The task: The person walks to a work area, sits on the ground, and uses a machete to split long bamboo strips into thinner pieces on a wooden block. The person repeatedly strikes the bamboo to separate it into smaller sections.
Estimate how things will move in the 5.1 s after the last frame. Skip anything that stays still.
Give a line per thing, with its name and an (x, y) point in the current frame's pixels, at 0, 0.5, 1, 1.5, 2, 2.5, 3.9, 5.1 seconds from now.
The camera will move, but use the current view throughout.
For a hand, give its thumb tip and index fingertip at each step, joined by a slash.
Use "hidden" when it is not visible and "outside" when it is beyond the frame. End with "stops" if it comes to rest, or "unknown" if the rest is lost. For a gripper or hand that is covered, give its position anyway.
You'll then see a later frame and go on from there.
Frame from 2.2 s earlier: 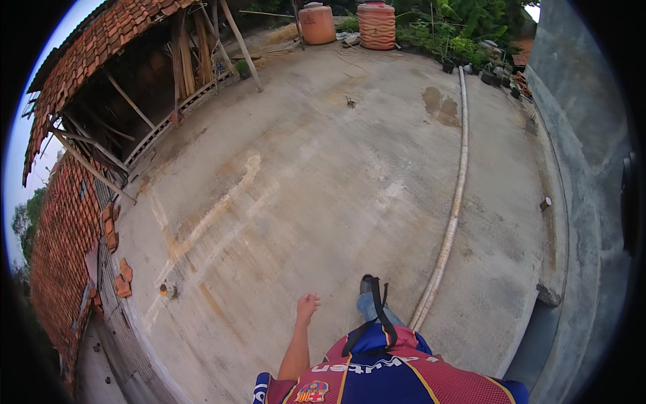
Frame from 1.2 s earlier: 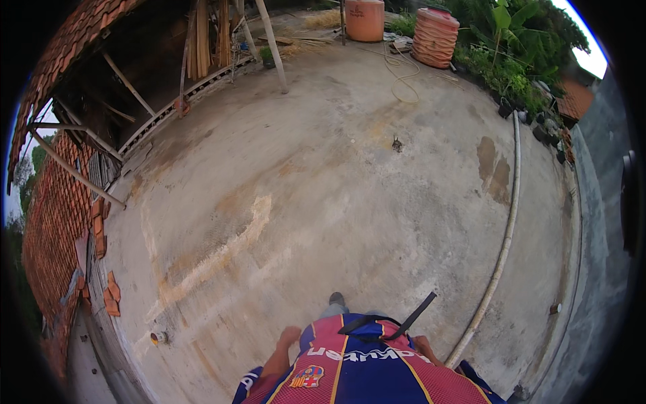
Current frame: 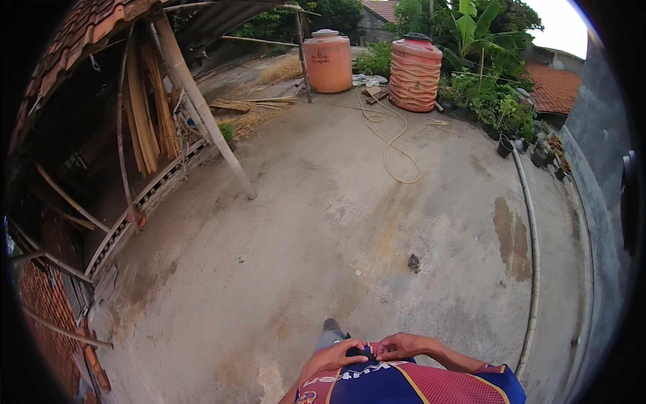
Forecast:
left hand: (367, 359)/(364, 351) (323, 263)/(319, 266) (286, 193)/(282, 207) (272, 165)/(267, 173) (258, 172)/(259, 178) (257, 136)/(258, 140) (246, 97)/(247, 99) (246, 87)/(247, 91)
right hand: (379, 359)/(381, 358) (334, 257)/(335, 263) (307, 159)/(309, 162) (354, 180)/(354, 183) (319, 154)/(322, 157) (280, 99)/(281, 101) (270, 80)/(271, 82) (267, 78)/(268, 79)

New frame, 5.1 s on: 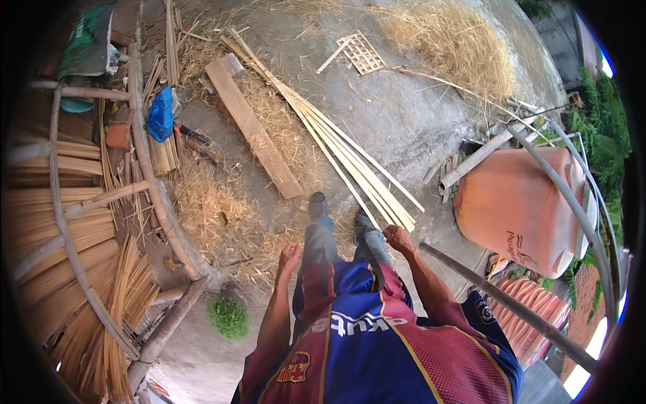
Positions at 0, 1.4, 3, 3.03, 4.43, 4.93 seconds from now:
bundle of long bamboo strips: (325, 133) (327, 150) (315, 167) (315, 167) (356, 187) (377, 204)
left hand: (299, 245)/(298, 245) (330, 231)/(319, 217) (328, 239)/(321, 226) (329, 240)/(321, 227) (357, 194)/(375, 197) (379, 195)/(381, 195)
right hand: (384, 231)/(385, 233) (367, 196)/(381, 180) (349, 215)/(357, 206) (349, 215)/(357, 206) (426, 300)/(428, 301) (439, 297)/(445, 284)

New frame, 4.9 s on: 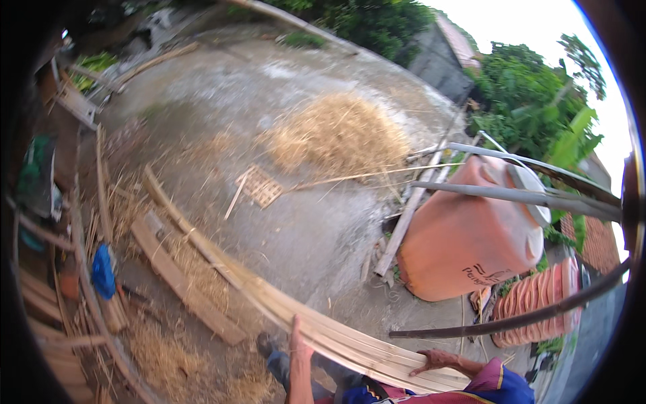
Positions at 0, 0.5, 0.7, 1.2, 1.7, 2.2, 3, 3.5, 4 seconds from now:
bundle of long bamboo strips: (308, 325) (346, 344) (349, 343) (279, 291) (274, 298) (261, 304) (182, 293) (141, 250) (137, 245)
left hand: (297, 317)/(304, 316) (297, 319)/(306, 316) (302, 321)/(313, 317) (324, 310)/(324, 308) (336, 315)/(332, 315) (315, 344)/(326, 346) outside (128, 338)/(134, 341) (75, 226)/(85, 236)
right hand: (412, 378)/(418, 362) (412, 367)/(424, 364) (424, 361)/(436, 362) (426, 325)/(425, 325) (294, 321)/(310, 304) (299, 333)/(305, 332) (215, 361)/(229, 349) (159, 304)/(174, 292) (146, 291)/(159, 273)

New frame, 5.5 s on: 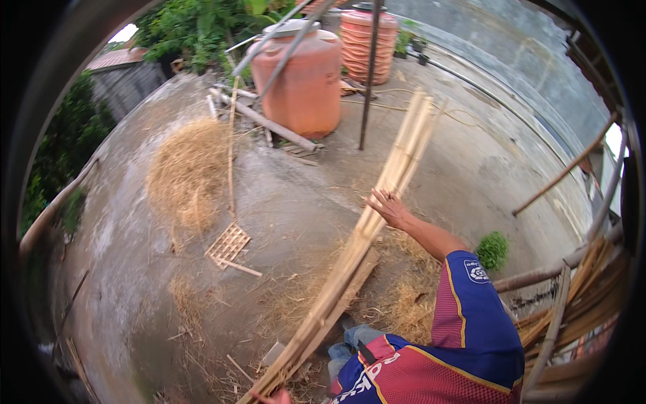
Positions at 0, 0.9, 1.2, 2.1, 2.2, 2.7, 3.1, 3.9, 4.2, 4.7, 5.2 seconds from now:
bundle of long bamboo strips: (353, 252) (336, 270) (328, 295) stops
blue plastic bag: (361, 400) (361, 400) (361, 400) (361, 400) (361, 400) (361, 400) (361, 400) (361, 400) outside outside (329, 403)
left hand: (250, 391)/(257, 380) (263, 332)/(273, 333) (270, 340)/(282, 343) (284, 376)/(286, 377) (288, 369)/(289, 369) (315, 392)/(307, 398) outside outside outside/(284, 403) outside outside
right hand: (383, 222)/(370, 206) (426, 349)/(427, 349) (395, 352)/(396, 351) (377, 388)/(376, 388) (378, 396)/(378, 396) outside (410, 373)/(408, 374) (351, 374)/(353, 373) outside/(336, 399) outside (333, 401)/(327, 399)

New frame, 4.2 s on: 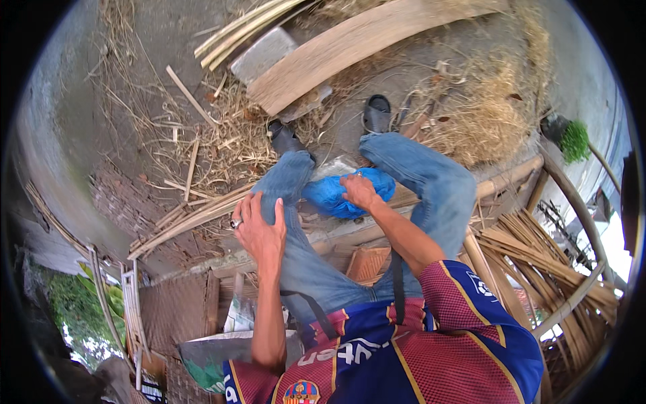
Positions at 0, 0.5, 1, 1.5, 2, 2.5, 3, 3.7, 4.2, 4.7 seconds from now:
bundle of long bamboo strips: (252, 22) (252, 22) (252, 22) (252, 22) (252, 22) (252, 22) (252, 22) (252, 22) (252, 22) outside
blue plastic bag: (346, 193) (338, 199) (334, 187) (339, 213) (334, 189) (344, 171) stops
machete with wooden handle: (421, 121) (421, 121) (421, 121) (421, 121) hidden hidden hidden (430, 118) (423, 112) (462, 114)
left hand: (274, 204)/(258, 196) (252, 209)/(246, 203) (251, 209)/(250, 202) (325, 218)/(315, 201) (325, 197)/(317, 186) (309, 168)/(302, 159) (299, 157)/(291, 151) (267, 147)/(263, 142) (223, 114)/(220, 104) (226, 54)/(220, 45)
right hand: (345, 194)/(343, 181) (331, 200)/(318, 188) (340, 186)/(331, 176) (363, 212)/(354, 214) (353, 200)/(357, 197) (332, 150)/(336, 145) (393, 61)/(396, 51) (408, 129)/(414, 128) (410, 116)/(420, 116) (464, 155)/(460, 147)

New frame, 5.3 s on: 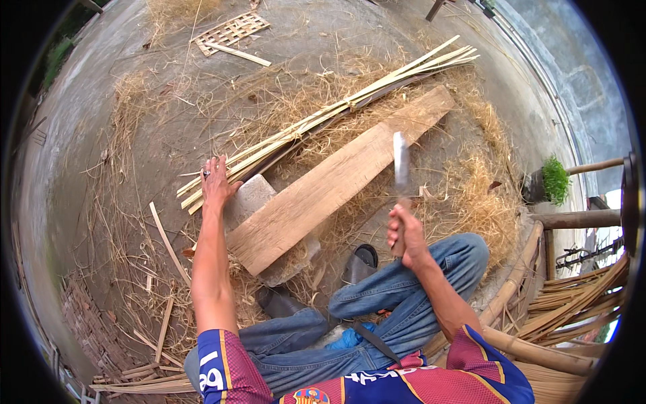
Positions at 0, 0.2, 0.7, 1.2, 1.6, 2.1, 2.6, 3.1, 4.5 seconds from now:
bundle of long bamboo strips: (325, 116) (322, 117) (315, 91) (316, 168) (317, 172) (318, 172) (317, 173) (297, 141) (292, 159)
machete with wooden handle: (402, 187) (373, 187) (397, 171) (366, 190) (372, 189) (401, 186) (428, 200) (397, 222) (356, 226)
left hand: (237, 185)/(220, 156) (239, 186)/(227, 162) (182, 151)/(176, 134) (227, 298)/(198, 268) (221, 304)/(208, 274) (220, 300)/(210, 277) (218, 299)/(211, 273) (194, 250)/(176, 220) (247, 284)/(235, 275)
right hand: (400, 205)/(396, 213) (376, 217)/(376, 226) (382, 200)/(383, 206) (361, 206)/(365, 209) (369, 197)/(375, 203) (405, 198)/(408, 208) (420, 196)/(413, 206) (395, 227)/(386, 236) (362, 242)/(366, 249)

